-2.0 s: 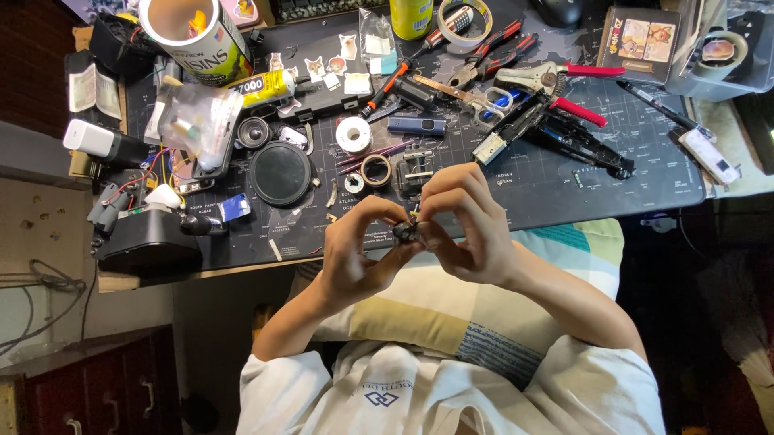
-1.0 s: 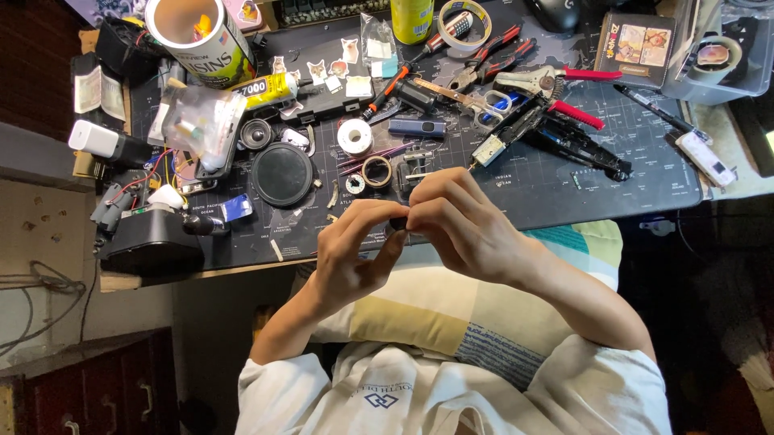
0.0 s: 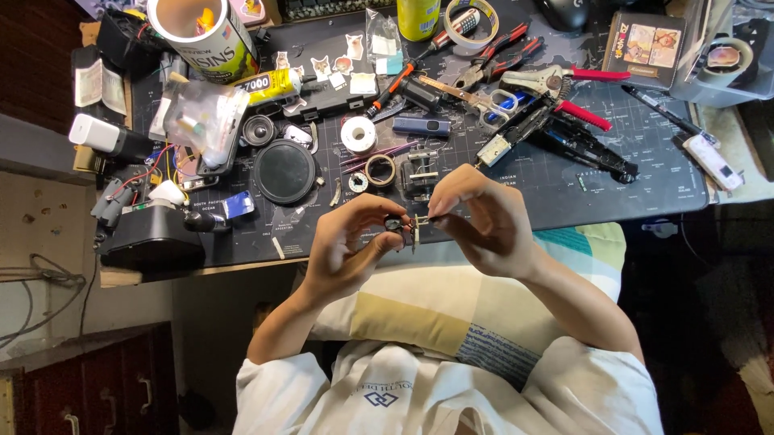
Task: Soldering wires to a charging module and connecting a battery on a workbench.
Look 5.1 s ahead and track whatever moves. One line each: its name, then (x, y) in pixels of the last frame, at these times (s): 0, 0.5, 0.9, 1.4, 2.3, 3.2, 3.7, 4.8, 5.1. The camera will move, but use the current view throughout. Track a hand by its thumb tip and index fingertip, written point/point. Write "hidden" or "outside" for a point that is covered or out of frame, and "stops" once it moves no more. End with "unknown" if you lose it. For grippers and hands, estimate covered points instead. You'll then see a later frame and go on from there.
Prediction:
blue circuit board with pink battery: (403, 227) (405, 229) (404, 233) (403, 228) (411, 184) (418, 177) (396, 179) (372, 217) (404, 219)
left hand: (398, 235)/(402, 211) (399, 234)/(404, 211) (393, 228)/(409, 210) (394, 224)/(411, 203) (402, 190)/(407, 168) (426, 188)/(416, 158) (402, 188)/(392, 156) (383, 227)/(369, 183) (416, 223)/(402, 178)
right hand: (436, 215)/(438, 214) (430, 214)/(425, 215) (426, 214)/(419, 219) (416, 215)/(415, 220) (414, 199)/(449, 156) (427, 191)/(466, 162) (412, 187)/(438, 160) (499, 180)/(497, 177) (507, 169)/(503, 167)

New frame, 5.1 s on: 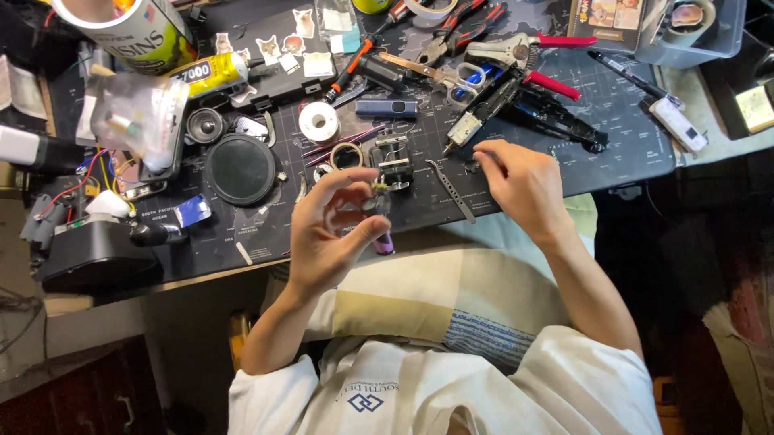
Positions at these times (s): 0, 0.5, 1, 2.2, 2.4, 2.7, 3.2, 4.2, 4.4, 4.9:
blue circuit board with pink battery: (379, 217) (408, 211) (401, 206) (385, 231) (385, 247) (392, 262) (391, 266) (393, 150) (390, 140) (387, 146)
left hand: (392, 222)/(373, 173) (412, 211)/(396, 166) (408, 229)/(377, 184) (368, 242)/(386, 251) (368, 255)/(386, 267) (373, 267)/(392, 287) (397, 288)/(388, 284) (378, 153)/(378, 136) (380, 141)/(380, 125) (378, 150)/(380, 131)
right hand: (481, 150)/(477, 149) (425, 241)/(399, 168) (407, 240)/(397, 170) (399, 259)/(378, 206) (413, 257)/(382, 221) (416, 263)/(388, 233) (410, 268)/(379, 241) (409, 156)/(396, 137) (410, 149)/(396, 128) (404, 161)/(400, 132)

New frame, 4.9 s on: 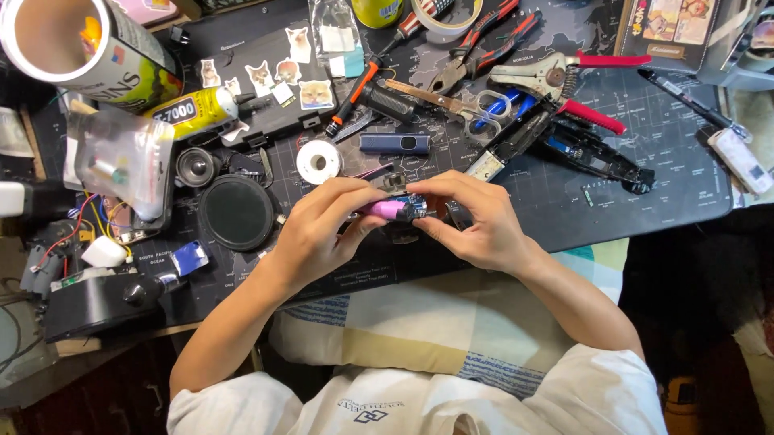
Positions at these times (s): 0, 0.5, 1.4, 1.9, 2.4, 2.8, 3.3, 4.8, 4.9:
left hand: (386, 216)/(388, 194) (388, 215)/(390, 195) (395, 222)/(393, 205) (394, 225)/(386, 206) (391, 219)/(388, 200) (393, 220)/(388, 198) (401, 221)/(395, 199) (391, 217)/(390, 200) (391, 217)/(390, 200)

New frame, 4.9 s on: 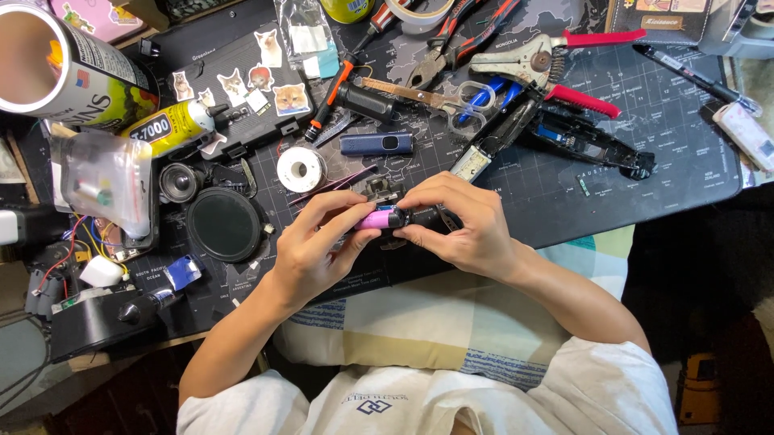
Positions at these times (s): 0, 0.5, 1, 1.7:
blue circuit board with pink battery: (382, 217) (384, 217) (385, 215) (365, 209)
left hand: (374, 224)/(371, 207) (375, 223)/(374, 204) (373, 221)/(376, 194) (348, 214)/(350, 189)

